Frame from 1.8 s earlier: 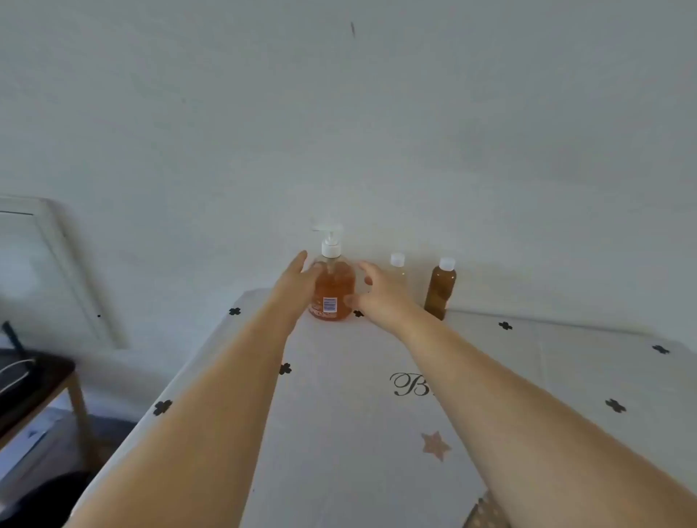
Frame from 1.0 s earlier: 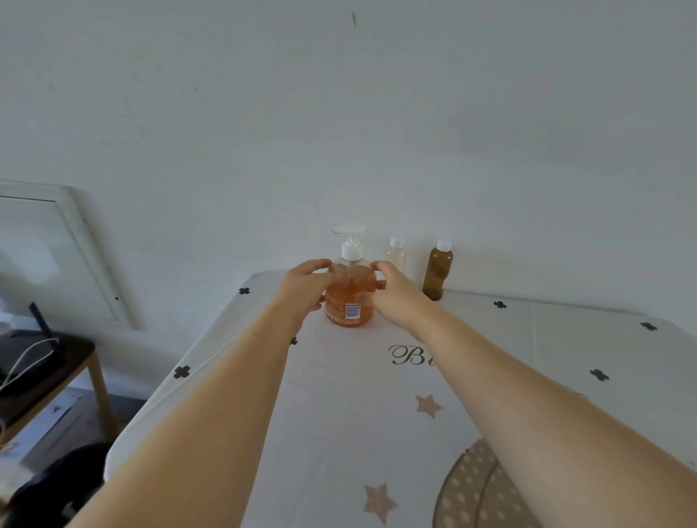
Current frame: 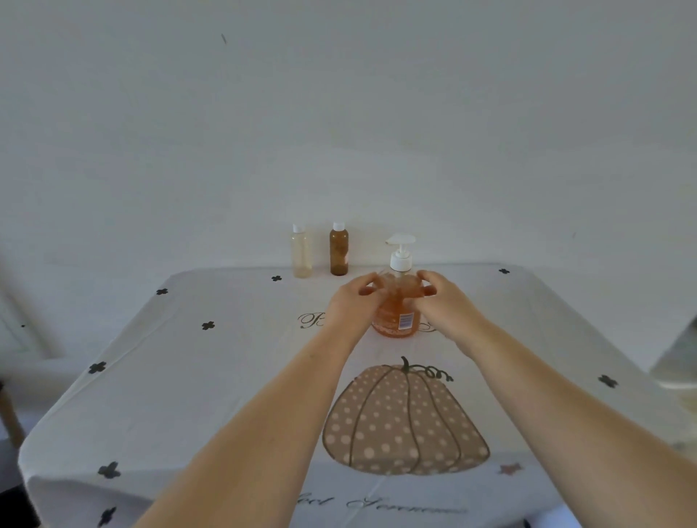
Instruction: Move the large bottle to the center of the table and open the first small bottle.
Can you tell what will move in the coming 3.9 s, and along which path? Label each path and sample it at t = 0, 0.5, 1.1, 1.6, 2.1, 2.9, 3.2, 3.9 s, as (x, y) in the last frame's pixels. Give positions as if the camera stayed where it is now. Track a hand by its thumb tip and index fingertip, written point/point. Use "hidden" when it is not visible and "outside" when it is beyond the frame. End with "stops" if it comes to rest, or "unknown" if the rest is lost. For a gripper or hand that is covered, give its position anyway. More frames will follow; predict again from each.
small clear bottle: (301, 254) (301, 254) (301, 254) (302, 254) (309, 265) (381, 302) stops
small white bottle cap: (298, 228) (298, 228) (298, 228) (299, 228) (308, 233) (407, 293) (411, 299) hidden
left hand: (387, 289)/(391, 277) (339, 275)/(350, 270) (284, 249)/(274, 240) (295, 245)/(296, 237) (307, 251)/(300, 242) (393, 314)/(387, 287) (394, 323)/(390, 296) (392, 313)/(394, 285)
right hand: (405, 302)/(416, 272) (410, 276)/(409, 272) (317, 274)/(315, 249) (304, 251)/(308, 245) (324, 272)/(316, 257) (401, 268)/(406, 301) (406, 276)/(410, 310) (399, 275)/(403, 300)

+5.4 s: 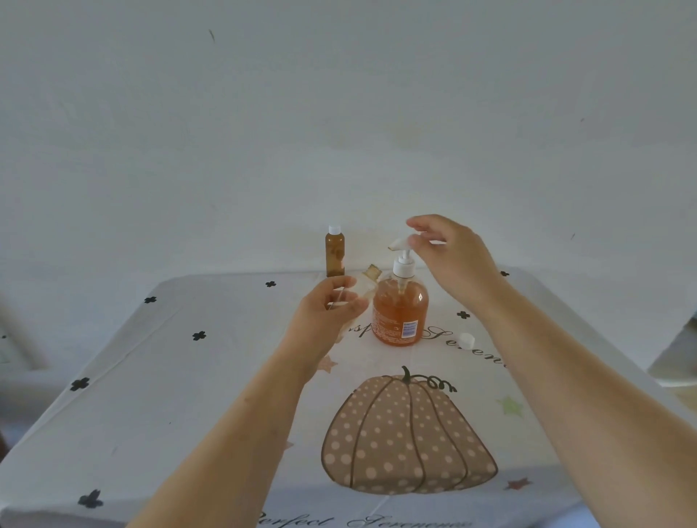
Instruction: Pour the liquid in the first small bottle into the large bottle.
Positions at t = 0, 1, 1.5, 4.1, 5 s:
small clear bottle: (354, 288) (365, 268) (359, 270) (352, 266) (351, 266)
left hand: (365, 297)/(359, 280) (368, 296)/(354, 270) (363, 291)/(355, 273) (348, 275)/(343, 265) (351, 277)/(344, 263)
right hand: (414, 234)/(405, 219) (409, 201)/(402, 214) (391, 233)/(391, 237) (391, 237)/(388, 249) (386, 227)/(388, 237)

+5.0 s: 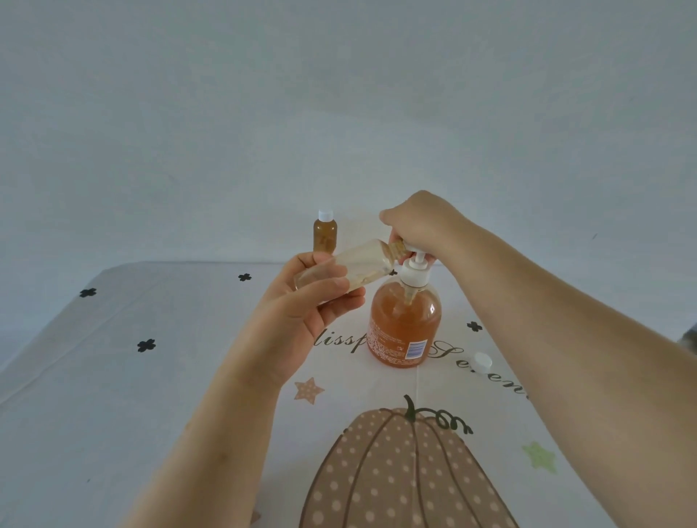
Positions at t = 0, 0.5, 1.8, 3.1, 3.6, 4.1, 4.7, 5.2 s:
right hand: (392, 217)/(393, 230) (401, 238)/(390, 252) (396, 234)/(389, 248) (390, 234)/(392, 248) (393, 230)/(392, 247) (390, 234)/(390, 248) (382, 216)/(392, 231) (386, 208)/(391, 242)

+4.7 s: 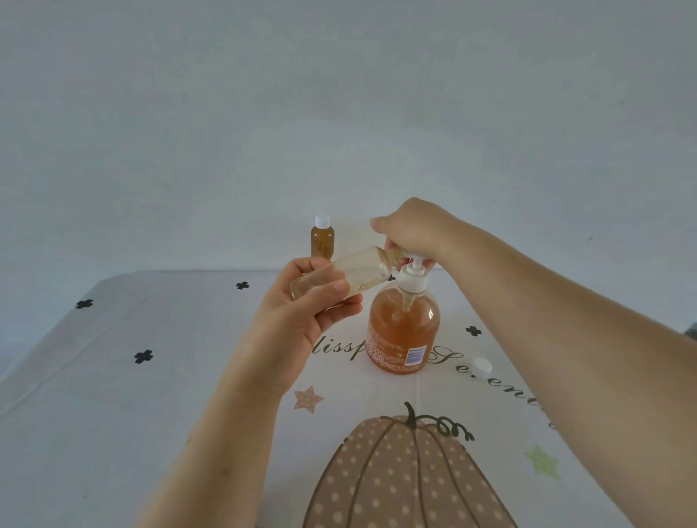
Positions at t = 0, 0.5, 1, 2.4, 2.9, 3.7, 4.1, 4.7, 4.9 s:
right hand: (379, 222)/(389, 238) (382, 215)/(388, 248) (385, 218)/(388, 246) (390, 242)/(387, 255) (390, 236)/(392, 251) (391, 232)/(392, 249) (390, 234)/(389, 253) (379, 228)/(380, 249) (377, 227)/(381, 251)

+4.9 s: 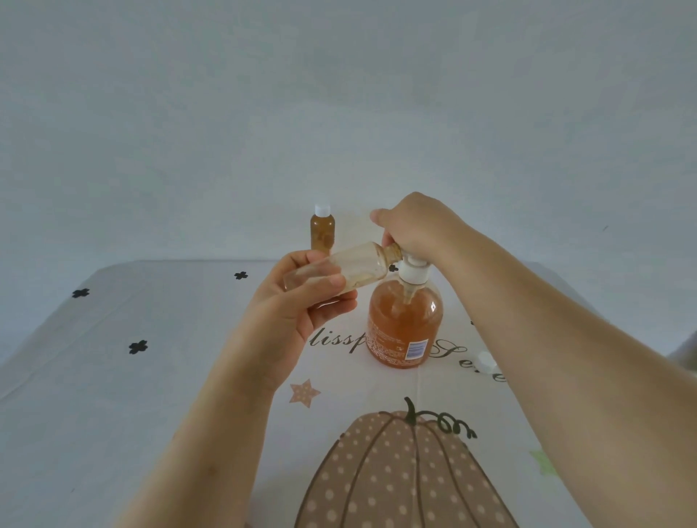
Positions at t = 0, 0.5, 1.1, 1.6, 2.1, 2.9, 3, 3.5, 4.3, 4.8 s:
left hand: (343, 283)/(331, 262) (339, 266)/(332, 255) (338, 276)/(333, 264) (338, 275)/(333, 255) (338, 281)/(333, 261) (342, 273)/(333, 255) (340, 274)/(333, 253) (339, 278)/(333, 260) (341, 275)/(333, 258) (340, 281)/(333, 264)
right hand: (379, 215)/(383, 240) (383, 206)/(388, 227) (372, 218)/(382, 240) (393, 202)/(390, 233) (390, 218)/(389, 238) (395, 216)/(391, 237) (395, 216)/(393, 238) (386, 229)/(387, 239) (399, 214)/(393, 233) (385, 229)/(389, 240)

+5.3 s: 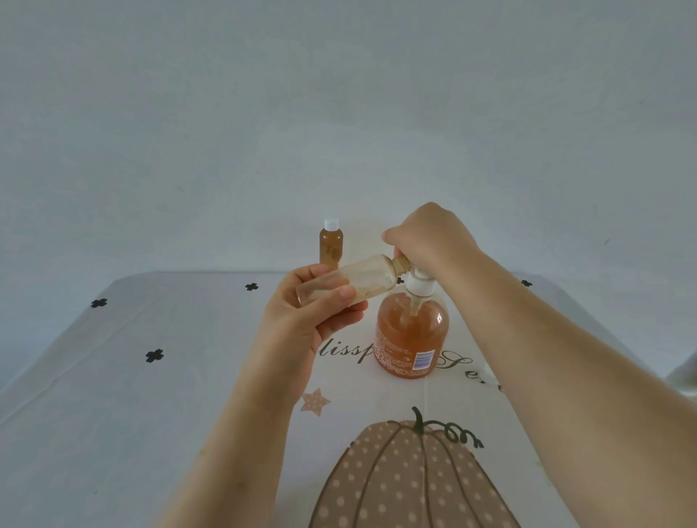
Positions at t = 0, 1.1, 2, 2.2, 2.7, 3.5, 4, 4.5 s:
left hand: (359, 290)/(338, 272) (351, 290)/(337, 280) (344, 294)/(338, 279) (344, 297)/(339, 282) (347, 291)/(341, 278) stops
right hand: (397, 241)/(397, 252) (396, 238)/(396, 254) (392, 220)/(397, 249) (389, 216)/(395, 254) (394, 208)/(396, 246) (396, 243)/(392, 258) (398, 239)/(394, 255) (399, 235)/(396, 259)

